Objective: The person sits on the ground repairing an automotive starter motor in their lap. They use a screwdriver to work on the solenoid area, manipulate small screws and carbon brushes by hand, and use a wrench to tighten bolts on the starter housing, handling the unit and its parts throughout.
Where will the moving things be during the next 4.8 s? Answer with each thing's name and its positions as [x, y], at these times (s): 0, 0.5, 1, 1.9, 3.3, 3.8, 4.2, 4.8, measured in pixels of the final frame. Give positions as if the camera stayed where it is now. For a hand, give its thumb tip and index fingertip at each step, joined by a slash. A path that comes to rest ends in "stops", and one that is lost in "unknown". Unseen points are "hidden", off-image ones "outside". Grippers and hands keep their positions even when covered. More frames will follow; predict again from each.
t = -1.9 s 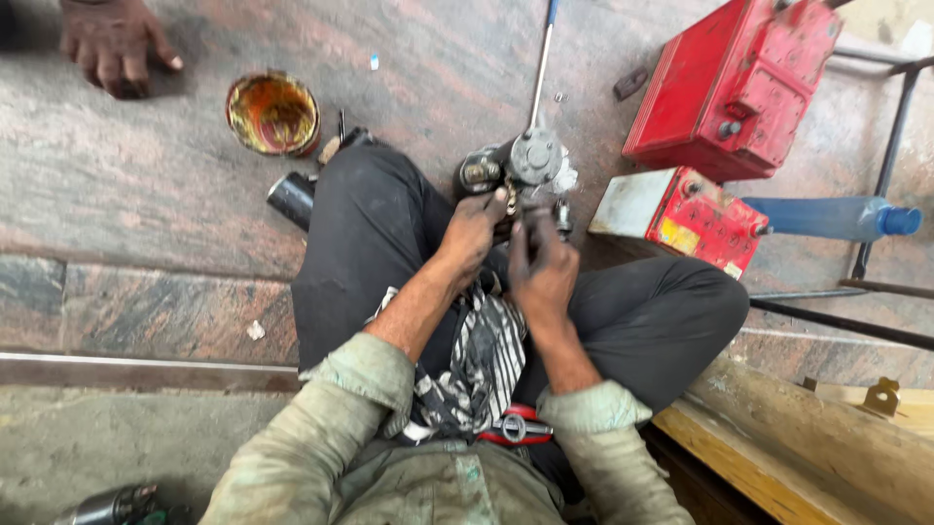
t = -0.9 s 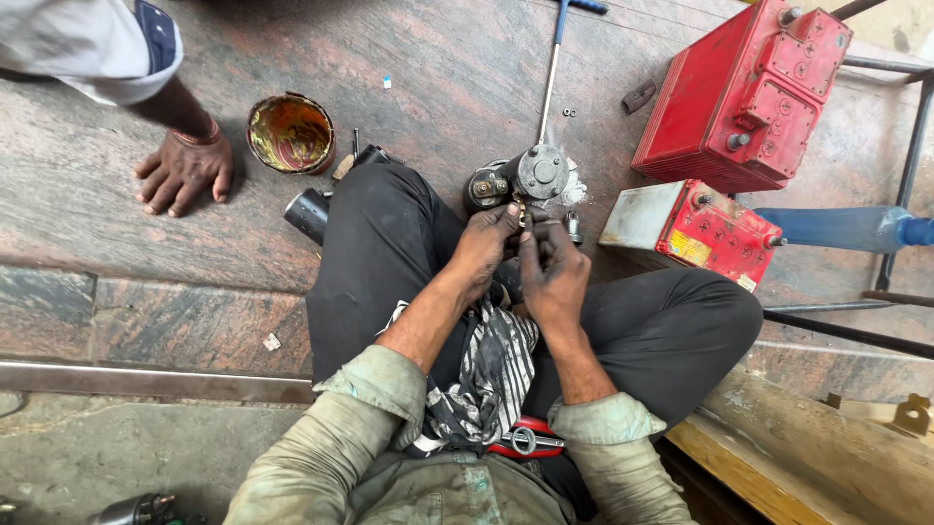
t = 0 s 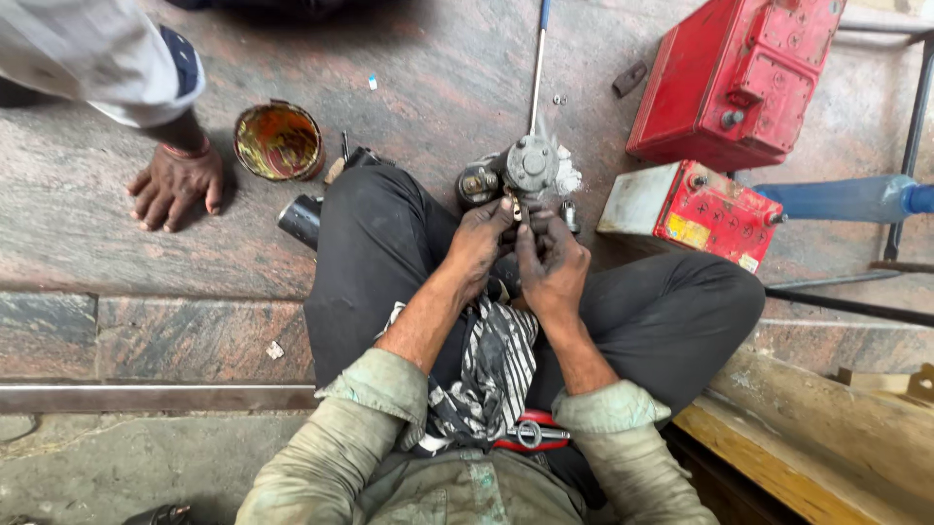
left hand: [507, 199]/[532, 207] [508, 199]/[527, 205] [507, 200]/[520, 201] [510, 198]/[523, 200] [503, 194]/[519, 203] [500, 204]/[518, 208] [502, 209]/[515, 215] [502, 207]/[517, 219]
right hand: [521, 232]/[523, 232] [520, 230]/[523, 240] [519, 230]/[524, 238] [518, 235]/[518, 246] [510, 224]/[517, 231] [513, 230]/[519, 207] [518, 243]/[526, 217] [519, 239]/[529, 213]

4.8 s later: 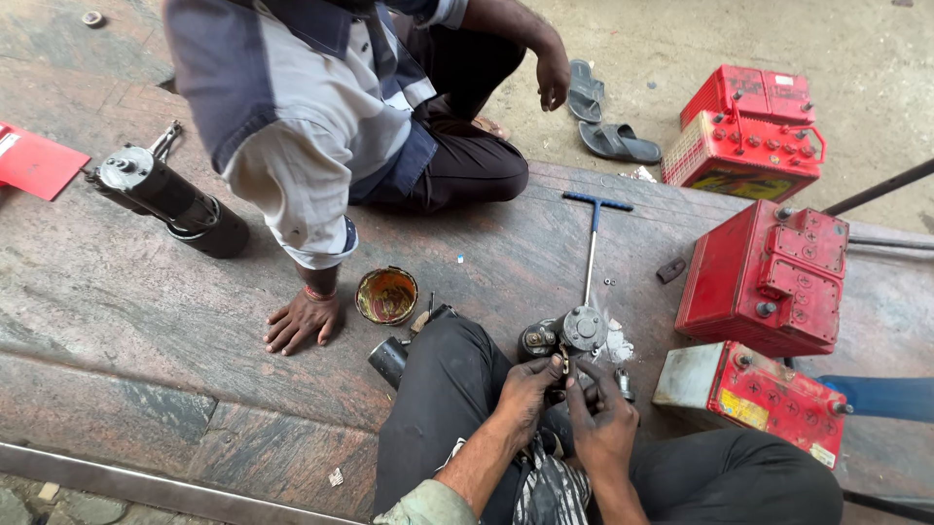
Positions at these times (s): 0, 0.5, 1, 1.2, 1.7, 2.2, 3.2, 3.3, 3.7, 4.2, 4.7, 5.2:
right hand: [572, 384]/[581, 363] [573, 384]/[579, 371] [570, 387]/[573, 376] [564, 390]/[566, 379] [577, 382]/[582, 367] [572, 374]/[575, 365] [568, 379]/[571, 372] [562, 386]/[565, 379] [570, 389]/[575, 377] [565, 399]/[570, 387] [560, 402]/[561, 403] [572, 397]/[560, 402]

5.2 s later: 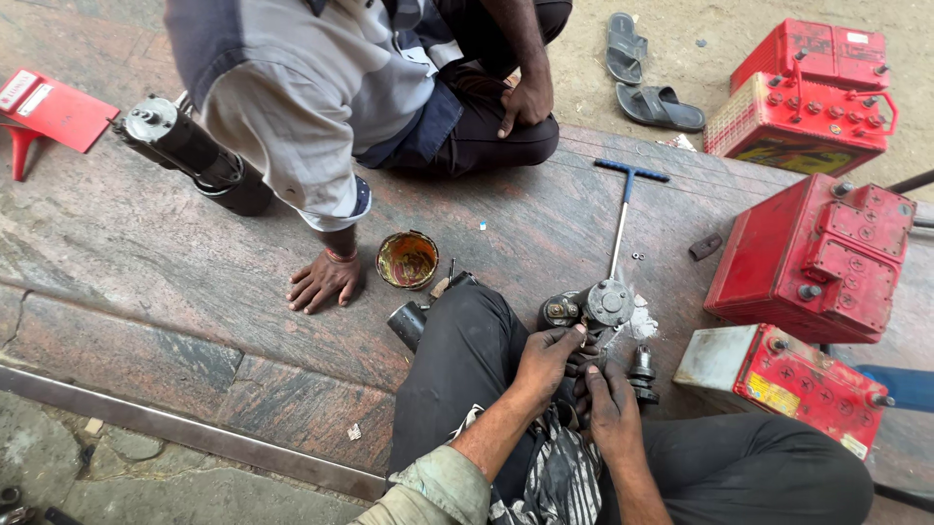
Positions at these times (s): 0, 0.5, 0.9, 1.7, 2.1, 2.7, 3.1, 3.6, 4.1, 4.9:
grey and black starter motor: [588, 308] [591, 313] [591, 313] [594, 317] [604, 328] [602, 327] stops
thin flat metal blade: [600, 359] [599, 359] [667, 405] outside [756, 455] [638, 363] [640, 353] [650, 356] [657, 355] [643, 364]
left hand: [580, 327]/[591, 343] [574, 332]/[566, 335] [481, 395]/[453, 327] [573, 338]/[579, 291] [611, 366]/[585, 321] [615, 376]/[576, 317] [608, 341]/[576, 321] [599, 328]/[579, 332] stops
right hand: [592, 371]/[579, 376] [597, 371]/[578, 369] [784, 436]/[760, 426] [818, 514]/outside [688, 427]/[698, 412] [631, 366]/[641, 355] [629, 357]/[635, 352] [633, 347]/[624, 360] [616, 358]/[618, 358] [616, 359]/[627, 352]

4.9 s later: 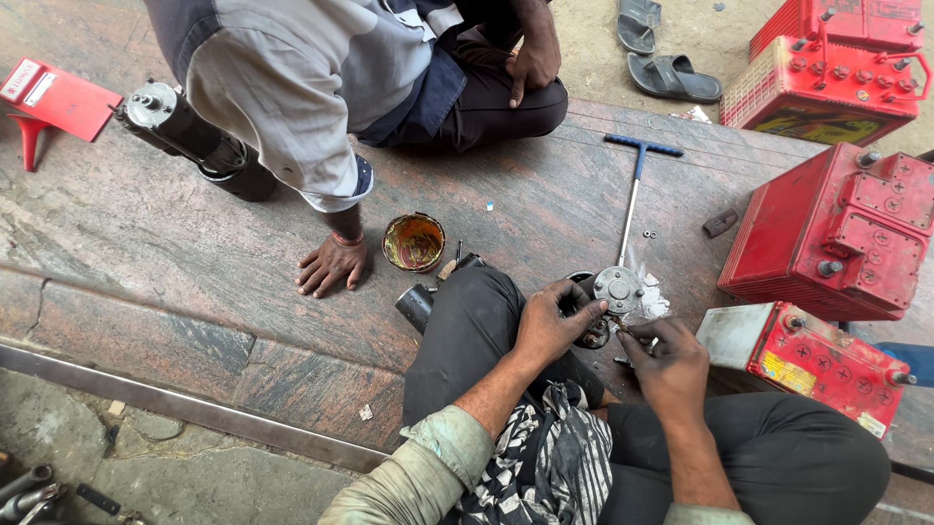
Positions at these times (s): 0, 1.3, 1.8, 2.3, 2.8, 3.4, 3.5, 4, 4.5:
thin flat metal blade: [652, 344] [671, 334] [675, 330] [657, 330] [642, 318] stops
left hand: [605, 307]/[585, 309] [603, 307]/[586, 307] [622, 329]/[642, 336] [631, 324]/[649, 324] [628, 325]/[644, 332] [630, 324]/[649, 329] [629, 322]/[647, 329] [627, 323]/[638, 328] [622, 327]/[633, 326]
right hand: [625, 339]/[636, 331] [639, 331]/[640, 322] [641, 332]/[644, 320] [662, 352]/[668, 327] [643, 336]/[652, 315] stops

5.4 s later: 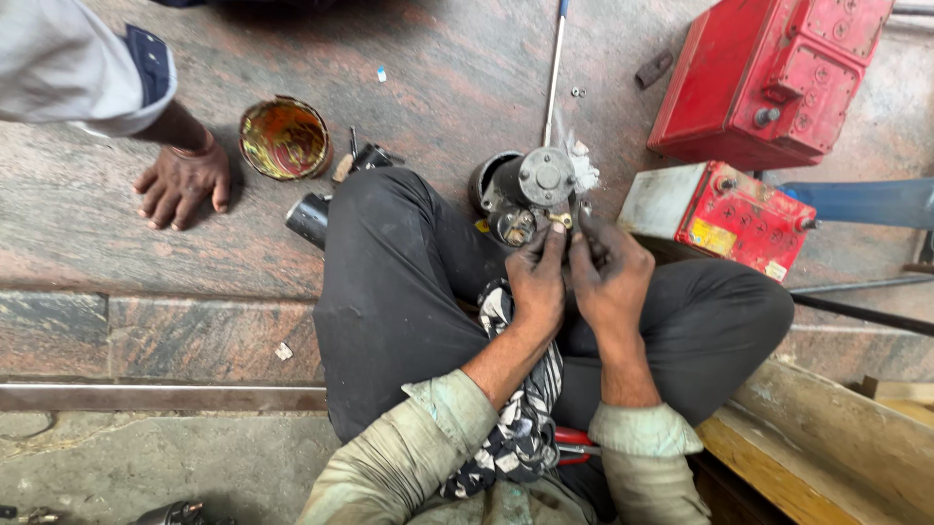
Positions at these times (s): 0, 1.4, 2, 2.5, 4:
thin flat metal blade: [575, 213] [564, 228] [565, 230] [577, 214] [574, 216]

